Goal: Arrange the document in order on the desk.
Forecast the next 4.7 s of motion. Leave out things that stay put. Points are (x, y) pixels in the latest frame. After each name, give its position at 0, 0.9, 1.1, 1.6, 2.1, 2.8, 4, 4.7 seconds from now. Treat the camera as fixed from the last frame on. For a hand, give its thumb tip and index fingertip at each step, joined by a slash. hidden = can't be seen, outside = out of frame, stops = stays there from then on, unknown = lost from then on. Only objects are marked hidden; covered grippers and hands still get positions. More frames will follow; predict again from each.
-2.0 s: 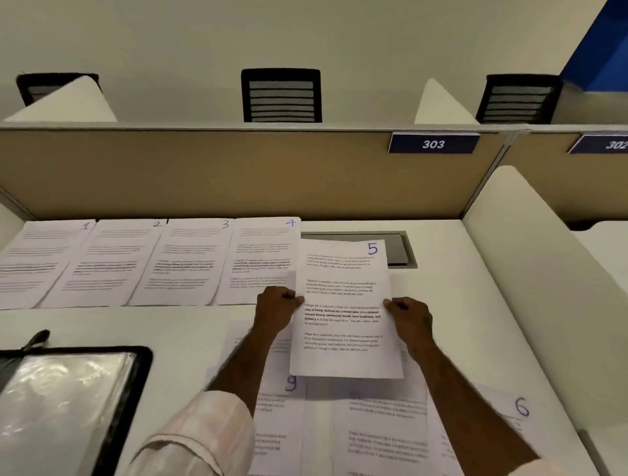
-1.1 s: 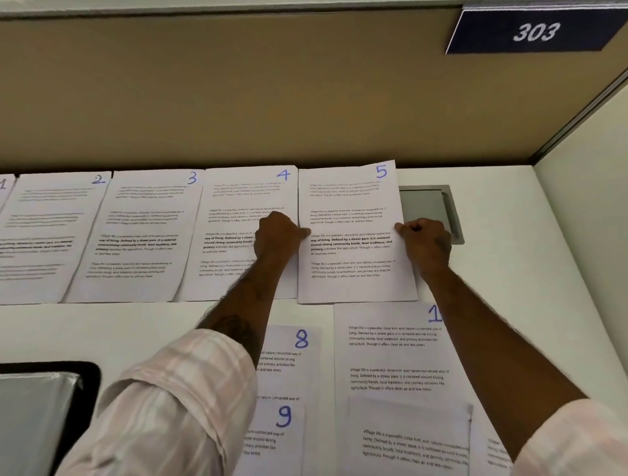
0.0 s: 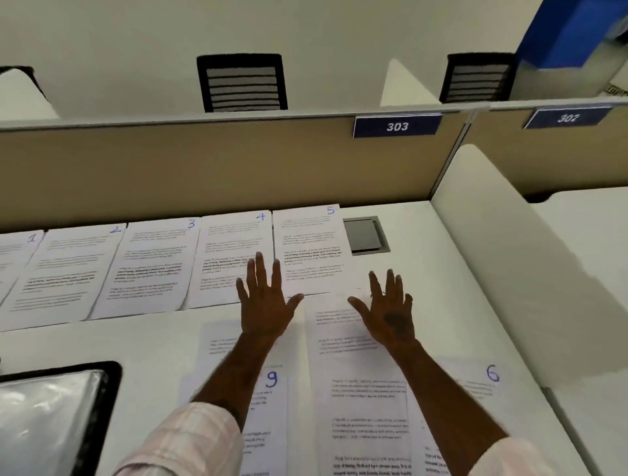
printed sheet numbered 6: (476, 407) (476, 407) (476, 407) (456, 444) (457, 449) (436, 323) (387, 242) (386, 240)
left hand: (302, 291)/(273, 265) (461, 455)/(407, 398) (478, 474)/(415, 419) (472, 474)/(413, 436) (444, 453)/(416, 437) (404, 325)/(399, 341) (357, 244)/(349, 250) (351, 244)/(339, 245)
right hand: (354, 297)/(375, 273) outside/(517, 430) outside/(518, 448) outside/(526, 446) (506, 464)/(507, 456) (490, 317)/(485, 323) (416, 231)/(419, 234) (416, 236)/(425, 233)

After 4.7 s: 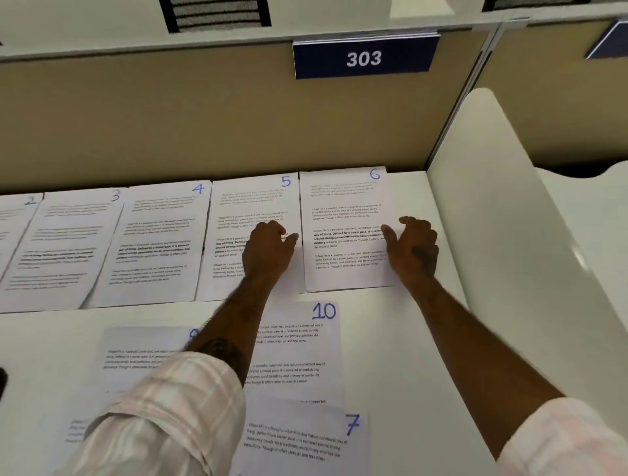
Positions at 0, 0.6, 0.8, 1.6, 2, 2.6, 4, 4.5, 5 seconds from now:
printed sheet numbered 7: (297, 449) (297, 449) (297, 449) (297, 449) (309, 452) (309, 454) (179, 433) (156, 429) (58, 426)
printed sheet numbered 9: (74, 437) (74, 437) (74, 437) (74, 437) (74, 437) (74, 437) (74, 437) outside outside
printed sheet numbered 10: (292, 361) (292, 361) (292, 361) (292, 361) (292, 361) (292, 361) (308, 391) (276, 400) (196, 397)
left hand: (295, 234)/(283, 234) (274, 396)/(237, 345) (248, 453)/(209, 398) outside/(179, 470) outside outside outside outside outside
right hand: (387, 227)/(403, 221) (343, 379)/(370, 332) (328, 435)/(358, 370) outside outside outside (291, 454)/(343, 435) outside/(291, 426) (160, 466)/(196, 436)

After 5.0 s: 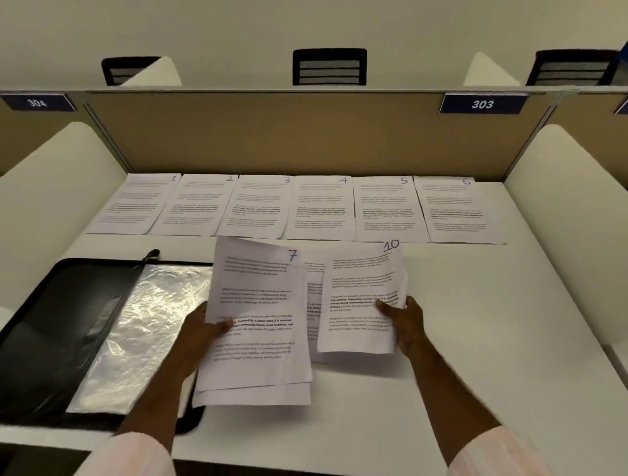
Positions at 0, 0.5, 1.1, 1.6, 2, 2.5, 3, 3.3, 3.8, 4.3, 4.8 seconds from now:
printed sheet numbered 7: (258, 314) (233, 307) (314, 292) (477, 323) (505, 335) (503, 337) (469, 317) (440, 306) (323, 324) (269, 342) (270, 341)
printed sheet numbered 8: (313, 299) (351, 327) (402, 364) (572, 408) (595, 411) hidden hidden hidden hidden hidden hidden
printed sheet numbered 9: (255, 396) (230, 384) (309, 368) (485, 403) (514, 416) (513, 359) stops
printed sheet numbered 10: (360, 299) (330, 304) (399, 302) (530, 337) (554, 348) (539, 327) (502, 281) stops
left hand: (235, 326)/(230, 304) (211, 316)/(207, 297) (293, 293)/(292, 279) (454, 320)/(444, 307) (477, 326)/(466, 319) (468, 324)/(455, 325) (438, 307)/(425, 307) (405, 299)/(399, 303) (284, 317)/(277, 329) (232, 337)/(226, 334) (232, 338)/(224, 337)
right hand: (373, 306)/(385, 301) (346, 318)/(374, 306) (428, 306)/(433, 309) (549, 342)/(547, 342) (552, 334)/(551, 346) (547, 339)/(559, 337) (557, 320)/(568, 319) (488, 310)/(484, 315) (366, 325)/(367, 334) (309, 341)/(312, 349) (309, 338)/(313, 349)

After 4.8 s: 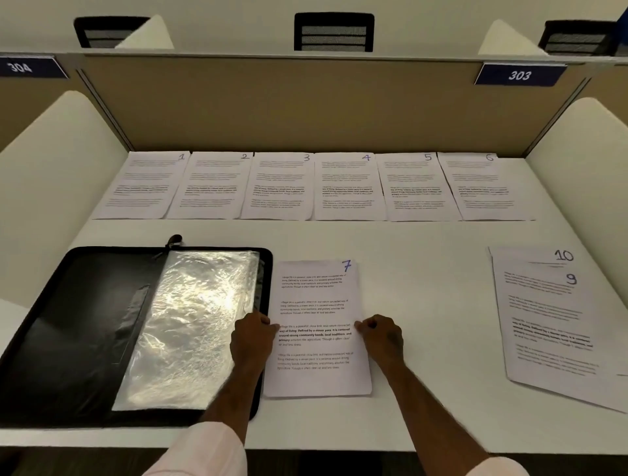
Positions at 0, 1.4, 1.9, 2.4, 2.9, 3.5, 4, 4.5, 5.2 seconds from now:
printed sheet numbered 8: hidden hidden hidden hidden hidden hidden (580, 312) (609, 276) (604, 255)
printed sheet numbered 9: (556, 332) (556, 332) (551, 331) (556, 321) (562, 323) (566, 304) (528, 294) (508, 303) (573, 343)
printed sheet numbered 10: (535, 257) (535, 257) (535, 257) (538, 252) (587, 273) (591, 265) (595, 257) hidden hidden
left hand: (279, 324)/(269, 324) (504, 299)/(474, 287) (531, 318)/(495, 302) (536, 306)/(510, 303) (539, 313)/(527, 304) (531, 291)/(523, 287) (495, 284)/(486, 275) (480, 294)/(466, 285) (529, 293)/(500, 283)
right hand: (357, 321)/(362, 331) (583, 316)/(592, 314) (578, 324)/(598, 314) (588, 307)/(594, 307) (591, 309)/(592, 306) (598, 290)/(603, 279) (592, 293)/(594, 300) outside outside

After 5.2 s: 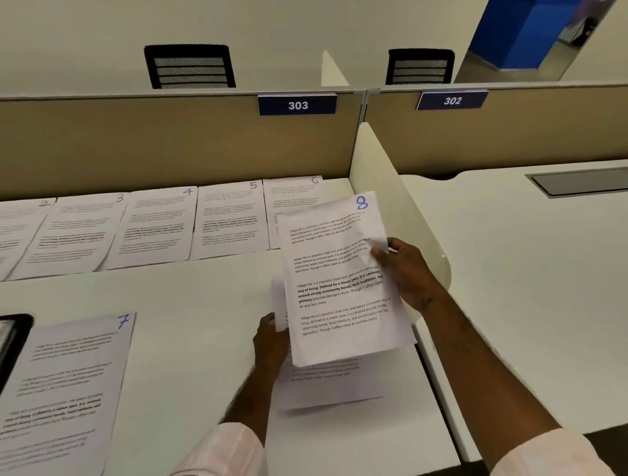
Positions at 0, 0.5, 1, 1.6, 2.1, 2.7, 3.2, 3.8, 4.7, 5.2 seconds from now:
printed sheet numbered 8: (341, 280) (287, 317) (195, 370) (173, 381) stops
printed sheet numbered 9: (326, 373) (308, 339) (308, 339) (308, 339) (308, 339) (308, 339) (334, 346) (312, 344) (273, 364) (274, 363)
left hand: (294, 325)/(278, 316) (237, 323)/(241, 326) (146, 372)/(138, 383) (125, 383)/(118, 393) (126, 383)/(110, 396) (243, 354)/(227, 348) (313, 358)/(297, 353) (272, 342)/(272, 358) (237, 371)/(225, 378) (291, 361)/(271, 337)
right hand: (370, 251)/(368, 244) (312, 288)/(312, 284) (234, 340)/(243, 349) (217, 354)/(225, 360) (215, 352)/(226, 357) (326, 339)/(342, 335) (355, 345)/(372, 337) (346, 331)/(351, 337) (310, 355)/(321, 361) (339, 336)/(355, 332)

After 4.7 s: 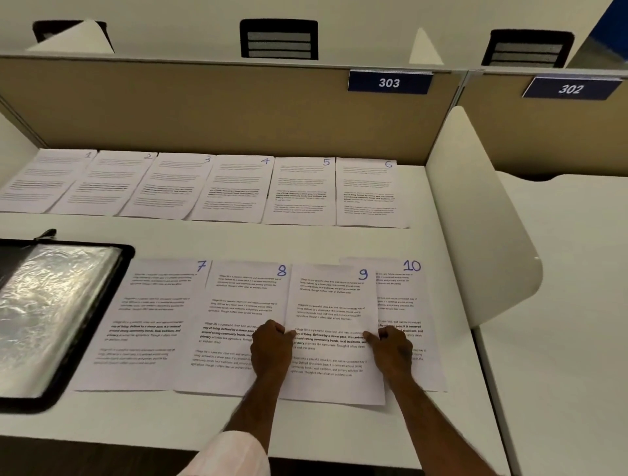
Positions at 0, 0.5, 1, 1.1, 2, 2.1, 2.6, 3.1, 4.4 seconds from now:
printed sheet numbered 10: (400, 314) (400, 314) (398, 324) (398, 324) (422, 334) (425, 337) (422, 335) (422, 335) (417, 355)
left hand: (295, 330)/(284, 334) (347, 333)/(329, 307) (350, 345)/(335, 312) (350, 345)/(335, 312) (350, 346)/(335, 313) (350, 346)/(336, 314) (350, 345)/(335, 313) (350, 346)/(335, 313) (190, 318)/(169, 278)
right hand: (365, 332)/(375, 340) (398, 320)/(415, 320) (401, 328)/(421, 329) (404, 324)/(416, 326) (456, 331)/(458, 333) (458, 335)/(461, 341) (457, 333)/(463, 338) (447, 331)/(471, 337) (254, 305)/(283, 275)

